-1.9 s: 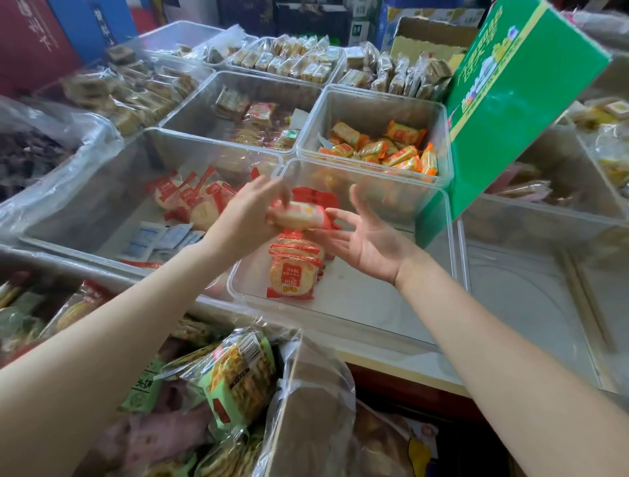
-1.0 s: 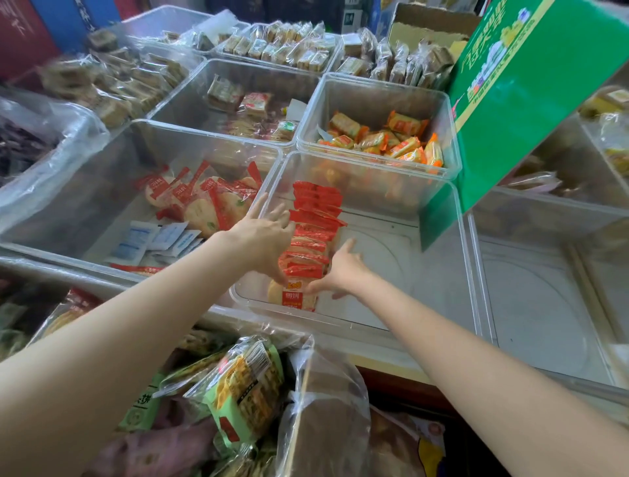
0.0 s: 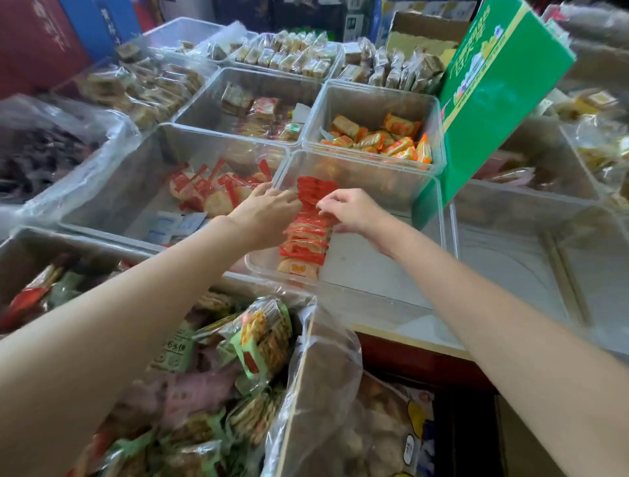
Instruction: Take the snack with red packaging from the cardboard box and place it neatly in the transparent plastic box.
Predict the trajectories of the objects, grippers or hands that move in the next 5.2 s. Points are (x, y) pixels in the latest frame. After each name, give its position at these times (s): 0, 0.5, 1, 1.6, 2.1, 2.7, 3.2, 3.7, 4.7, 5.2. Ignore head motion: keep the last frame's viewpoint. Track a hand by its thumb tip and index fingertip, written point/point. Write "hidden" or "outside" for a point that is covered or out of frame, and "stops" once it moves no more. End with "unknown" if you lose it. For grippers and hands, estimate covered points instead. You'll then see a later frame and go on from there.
second bunch of red rice cracker packets: hidden outside outside (58, 348) (122, 273) (196, 298) (183, 225) (227, 172) (309, 231) (300, 264)
left hand: (285, 228)/(297, 209) (98, 345)/(118, 339) outside/(68, 372) (7, 346)/(27, 328) (114, 268)/(130, 258) (156, 401)/(185, 346) (154, 227)/(154, 254) (198, 196)/(211, 196) (284, 263)/(311, 229) (289, 248)/(291, 245)
right hand: (317, 200)/(313, 210) (124, 377)/(124, 369) outside/(22, 411) (121, 345)/(149, 314) (152, 262)/(178, 239) (200, 259)/(217, 263) (220, 192)/(241, 184) (269, 144)/(272, 153) (318, 243)/(309, 223) (300, 280)/(302, 243)

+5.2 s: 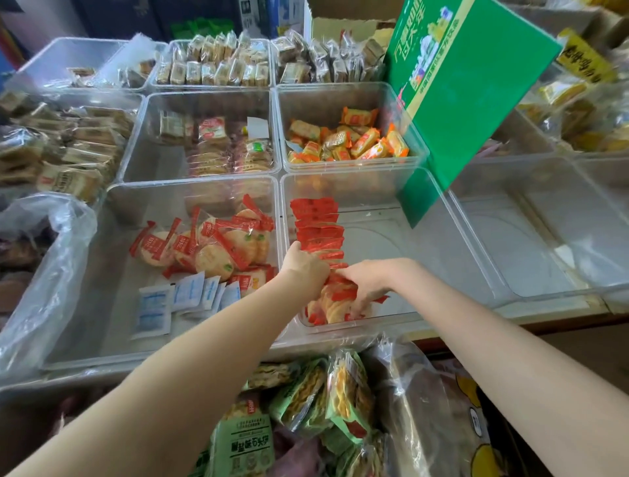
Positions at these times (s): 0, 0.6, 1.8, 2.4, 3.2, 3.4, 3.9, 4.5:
third bunch of red rice cracker packets: outside outside outside outside (161, 421) outside (225, 388) (222, 373)
left hand: (316, 284)/(315, 280) (326, 253)/(317, 244) (166, 353)/(167, 355) outside/(127, 433) outside/(116, 439) outside/(124, 443) (171, 453)/(186, 415) (170, 368)/(187, 348)
right hand: (349, 317)/(327, 274) (329, 306)/(327, 294) (199, 386)/(195, 395) outside (213, 387)/(178, 368) (149, 416)/(157, 429) (225, 398)/(253, 324) (267, 338)/(270, 328)

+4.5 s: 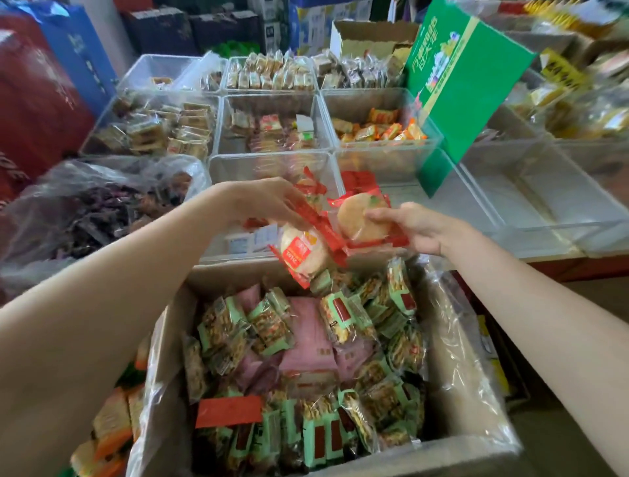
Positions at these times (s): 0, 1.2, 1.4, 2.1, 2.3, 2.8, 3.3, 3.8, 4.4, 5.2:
third bunch of red rice cracker packets: (344, 226) (429, 142) (421, 145) (415, 140) (412, 153) (397, 181) (402, 187) (399, 189) (399, 191) (393, 189)
left hand: (310, 229)/(314, 224) (385, 144)/(390, 146) (397, 136)/(388, 151) (374, 135)/(372, 127) (392, 146)/(395, 140) (366, 174)/(378, 170) (382, 186)/(391, 178) (379, 184)/(389, 182) (382, 185)/(386, 184) (389, 185)/(385, 175)
right hand: (362, 216)/(358, 219) (448, 133)/(438, 133) (430, 135)/(423, 145) (425, 144)/(415, 141) (416, 167)/(413, 154) (397, 194)/(393, 189) (417, 201)/(403, 191) (402, 196)/(397, 191) (402, 202)/(404, 196) (389, 207)/(395, 195)

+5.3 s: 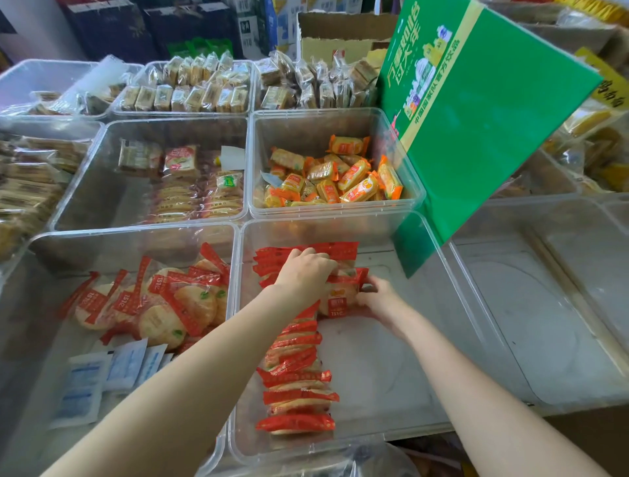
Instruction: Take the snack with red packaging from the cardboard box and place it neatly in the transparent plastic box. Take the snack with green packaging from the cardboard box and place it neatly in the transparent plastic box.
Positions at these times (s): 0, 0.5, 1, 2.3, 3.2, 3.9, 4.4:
third bunch of red rice cracker packets: (341, 287) (340, 298) (341, 287) (338, 273) stops
left hand: (337, 278)/(338, 264) (333, 280)/(335, 277) (332, 274)/(333, 259) outside outside outside outside
right hand: (353, 298)/(348, 283) (332, 261)/(330, 265) (334, 302)/(344, 283) outside outside outside outside

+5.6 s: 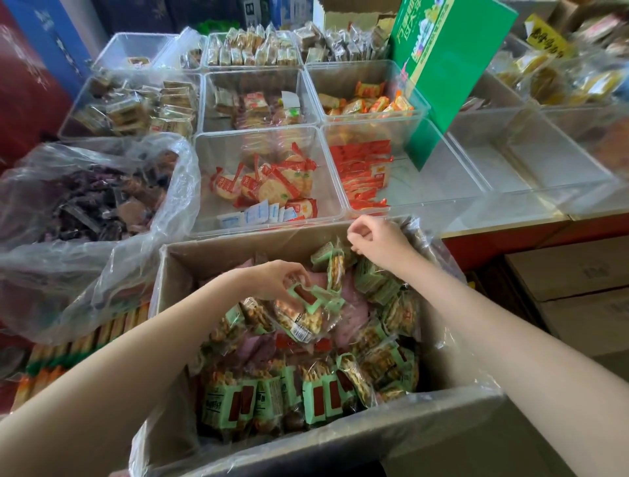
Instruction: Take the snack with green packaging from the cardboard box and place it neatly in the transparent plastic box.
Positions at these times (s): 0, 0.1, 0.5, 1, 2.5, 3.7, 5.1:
first bunch of green snack packets: (309, 310) (311, 304) (287, 285) (287, 280) (556, 154) (539, 130) (462, 154)
left hand: (306, 308)/(311, 286) (296, 307)/(309, 284) (268, 267)/(280, 273) (282, 280)/(282, 249) (542, 145)/(532, 133) (529, 108)/(524, 114) (459, 146)/(459, 144)
right hand: (348, 234)/(346, 233) (355, 252)/(349, 241) (337, 282)/(314, 278) (352, 281)/(330, 250) (587, 144)/(574, 139) (561, 112)/(535, 132) (450, 164)/(449, 151)

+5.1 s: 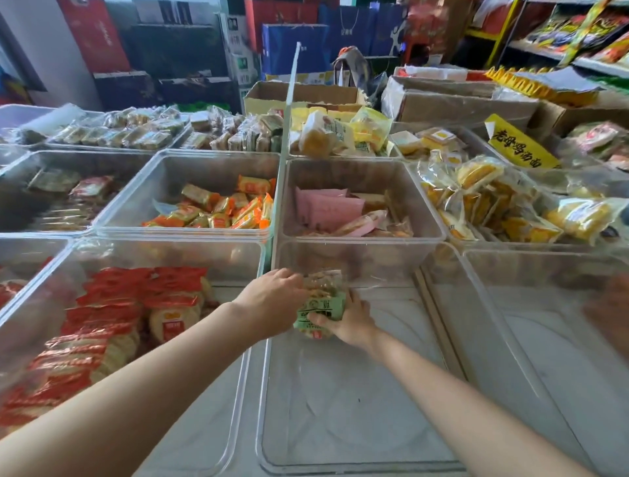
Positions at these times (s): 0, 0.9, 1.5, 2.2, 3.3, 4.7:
second bunch of green snack packets: hidden hidden hidden outside outside (266, 317)
left hand: (297, 298)/(312, 289) (286, 308)/(302, 298) outside outside outside (248, 318)/(222, 303)
right hand: (303, 318)/(327, 287) (338, 301)/(350, 280) outside outside outside (285, 356)/(299, 255)

